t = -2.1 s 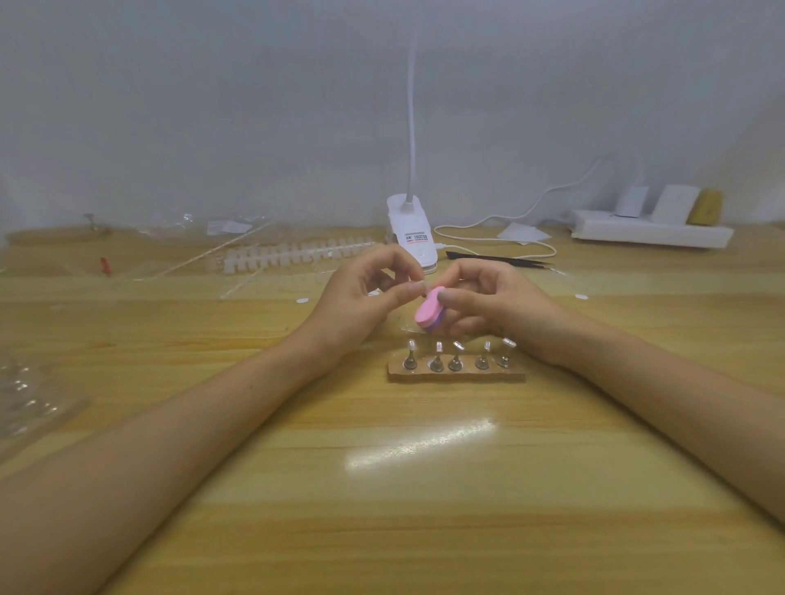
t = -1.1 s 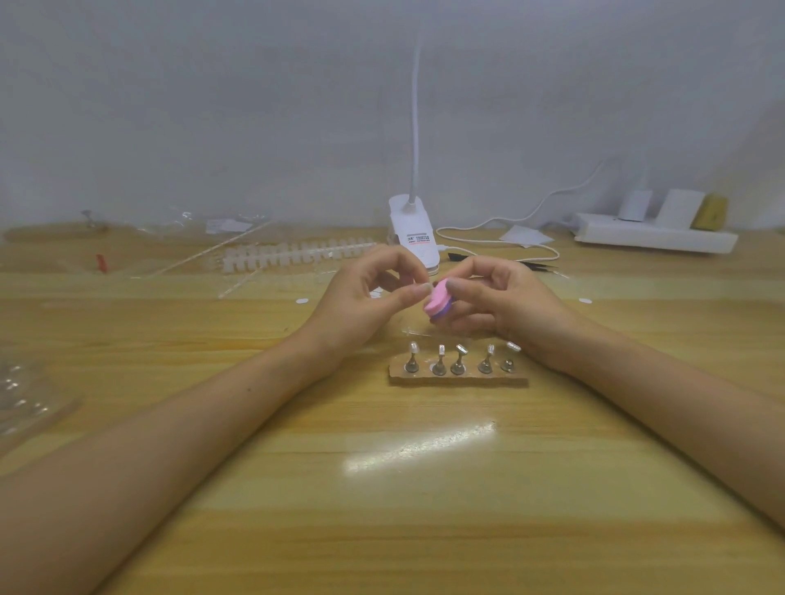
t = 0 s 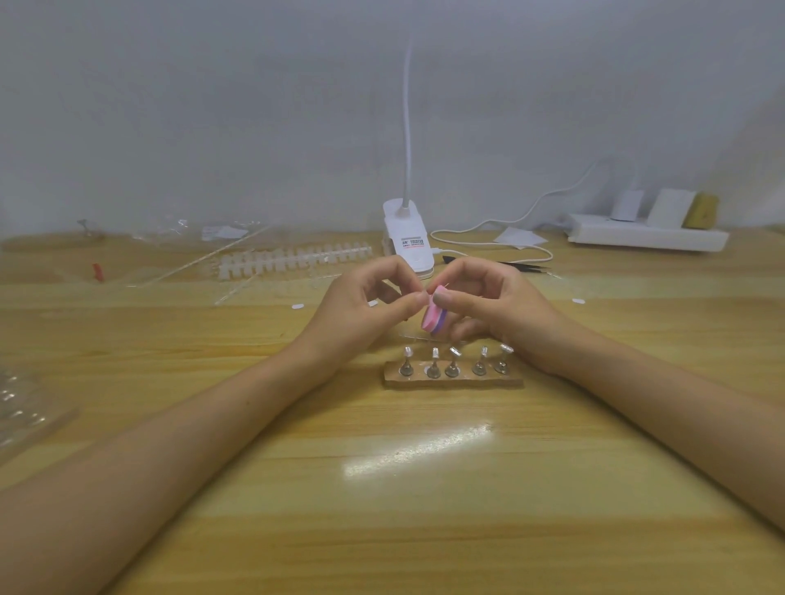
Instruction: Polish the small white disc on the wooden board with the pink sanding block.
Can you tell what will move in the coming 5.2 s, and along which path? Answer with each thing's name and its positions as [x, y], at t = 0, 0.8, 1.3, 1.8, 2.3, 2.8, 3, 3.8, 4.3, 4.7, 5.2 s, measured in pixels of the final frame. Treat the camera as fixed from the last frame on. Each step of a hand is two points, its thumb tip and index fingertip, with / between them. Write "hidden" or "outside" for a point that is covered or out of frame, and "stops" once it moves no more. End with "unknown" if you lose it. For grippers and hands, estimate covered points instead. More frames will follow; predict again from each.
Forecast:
pink and purple sanding block: [435, 310] [444, 289] [446, 282] [451, 278] [446, 287] [439, 295] [449, 278] [438, 297] [428, 311] [442, 285] [439, 298]
right hand: [432, 294]/[427, 291] [454, 270]/[450, 278] [451, 271]/[451, 275] [455, 269]/[455, 274] [450, 275]/[451, 279] [446, 280]/[448, 281] [454, 272]/[453, 272] [441, 285]/[446, 283] [435, 294]/[442, 290] [449, 274]/[450, 276] [443, 285]/[444, 284]

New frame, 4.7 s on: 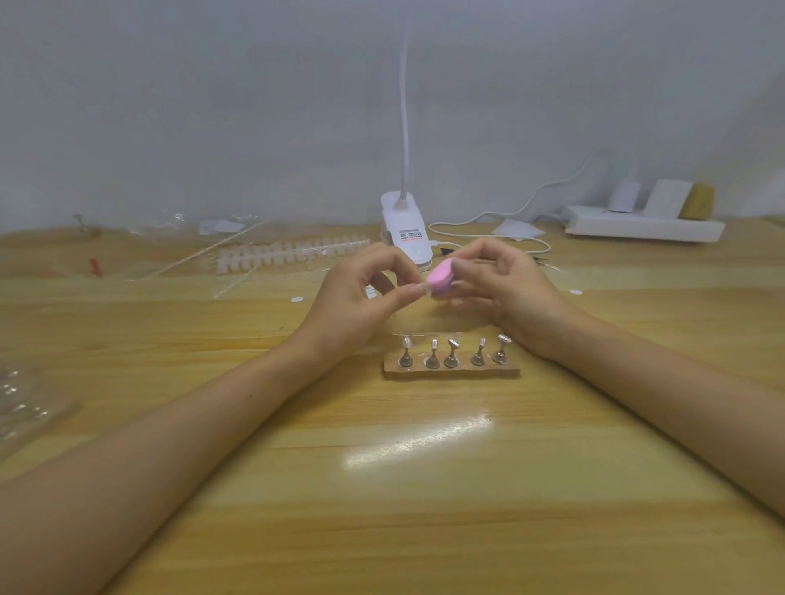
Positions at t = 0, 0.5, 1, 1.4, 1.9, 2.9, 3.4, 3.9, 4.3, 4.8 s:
pink and purple sanding block: [440, 277] [438, 289] [421, 315] [432, 297] [433, 300] [426, 304] [423, 302] [455, 261] [475, 291] [475, 291]
left hand: [419, 287]/[417, 291] [420, 288]/[419, 293] [417, 285]/[413, 288] [418, 286]/[413, 290] [418, 286]/[414, 289] [416, 286]/[413, 290] [417, 286]/[412, 290] [427, 292]/[420, 296] [430, 292]/[425, 299] [441, 345]/[447, 295]
right hand: [447, 265]/[448, 267] [441, 277]/[443, 276] [429, 291]/[435, 290] [436, 282]/[440, 281] [436, 278]/[439, 284] [434, 283]/[439, 283] [434, 286]/[437, 284] [464, 247]/[467, 251] [444, 273]/[439, 253] [440, 288]/[440, 277]

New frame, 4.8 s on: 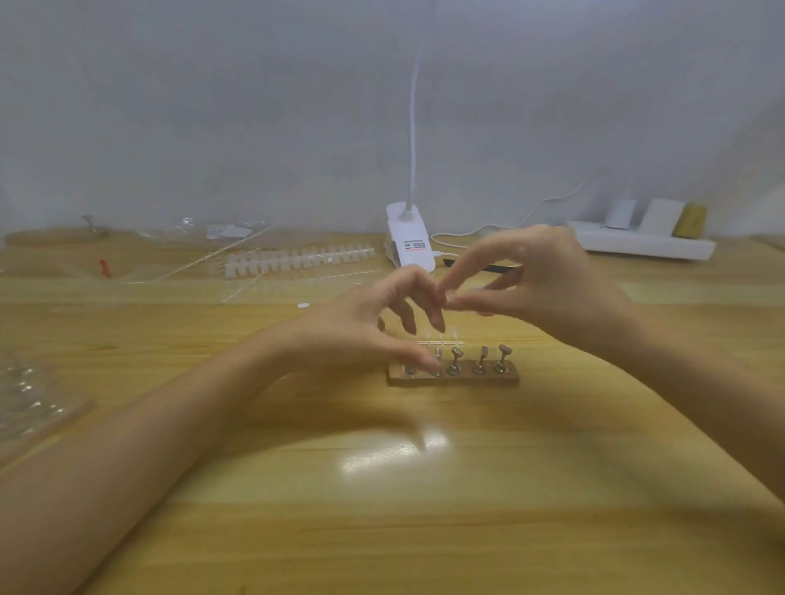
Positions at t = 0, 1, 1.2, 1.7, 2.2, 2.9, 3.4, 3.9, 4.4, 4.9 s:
pink and purple sanding block: [480, 304] [480, 304] [480, 304] [480, 304] [480, 304] [480, 304] [480, 304] [489, 300] [495, 298] [445, 312]
small white nail tip: [444, 299] [435, 352] stops
small white nail tip: hidden hidden hidden hidden hidden [421, 335] [427, 312] [424, 303] [423, 298] [436, 304]
thin clear plastic nail-tip strip: [435, 341] [435, 341] [435, 341] [435, 341] [435, 341] [438, 340] [463, 323] [443, 327] [430, 334] [430, 334]
left hand: [447, 354]/[452, 305] [449, 362]/[455, 297] [448, 363]/[454, 295] [444, 365]/[456, 297] [414, 270]/[425, 274] [417, 325]/[410, 329] [423, 313]/[414, 316] [425, 300]/[416, 306] [425, 295]/[420, 302] [438, 306]/[430, 306]
right hand: [446, 300]/[446, 289] [434, 362]/[434, 352] [435, 361]/[433, 351] [440, 331]/[440, 336] [450, 350]/[448, 328] [447, 343]/[446, 321] [449, 331]/[454, 325] [450, 323]/[443, 323] [486, 308]/[478, 286] [441, 319]/[444, 302]

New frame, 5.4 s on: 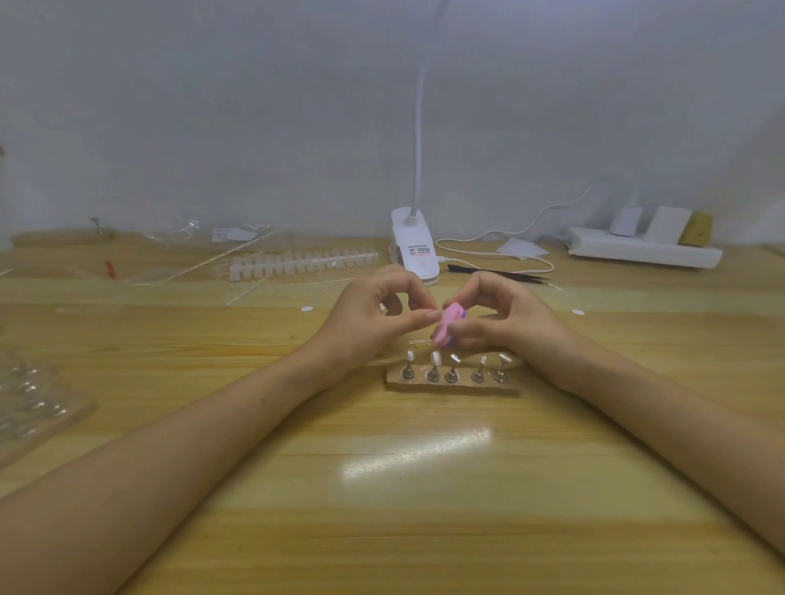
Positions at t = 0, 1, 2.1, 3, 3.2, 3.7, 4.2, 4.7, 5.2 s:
pink and purple sanding block: [449, 324] [459, 306] [458, 309] [454, 316] [448, 326] [458, 309] [454, 313] [458, 300] [455, 307]
right hand: [446, 324]/[455, 311] [456, 305]/[465, 299] [452, 307]/[462, 303] [450, 311]/[456, 303] [447, 316]/[453, 310] [458, 303]/[464, 301] [449, 308]/[468, 303] [458, 298]/[467, 296] [459, 298]/[462, 297]

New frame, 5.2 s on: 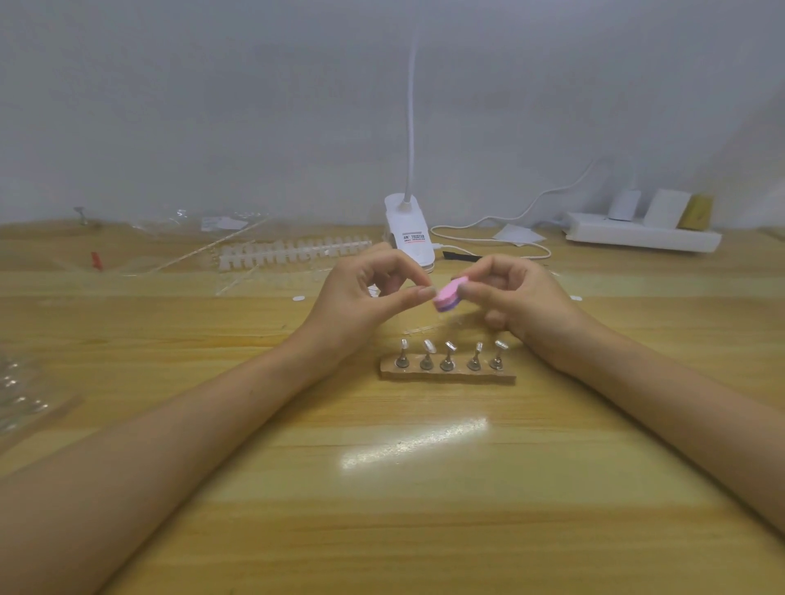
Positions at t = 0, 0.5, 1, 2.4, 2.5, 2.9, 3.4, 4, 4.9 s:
pink and purple sanding block: [450, 293] [433, 317] [446, 299] [448, 295] [449, 296] [455, 288] [452, 291] [442, 306] [444, 301]
right hand: [454, 284]/[457, 284] [441, 302]/[443, 300] [450, 286]/[451, 285] [452, 287]/[454, 284] [456, 284]/[454, 284] [455, 279]/[449, 261] [459, 279]/[462, 282] [446, 292]/[456, 289] [448, 299]/[457, 291]

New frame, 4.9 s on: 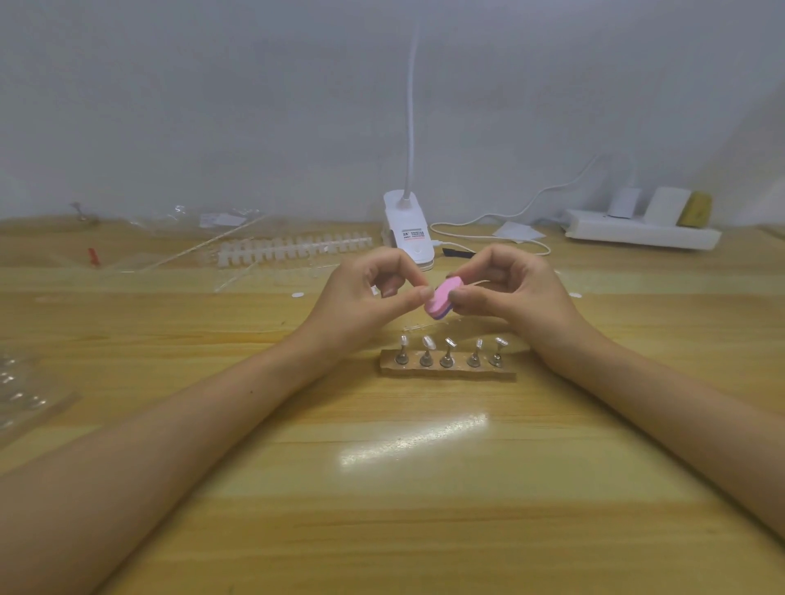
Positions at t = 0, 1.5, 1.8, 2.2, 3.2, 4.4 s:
pink and purple sanding block: [444, 297] [437, 311] [447, 293] [441, 305] [440, 308] [436, 312]

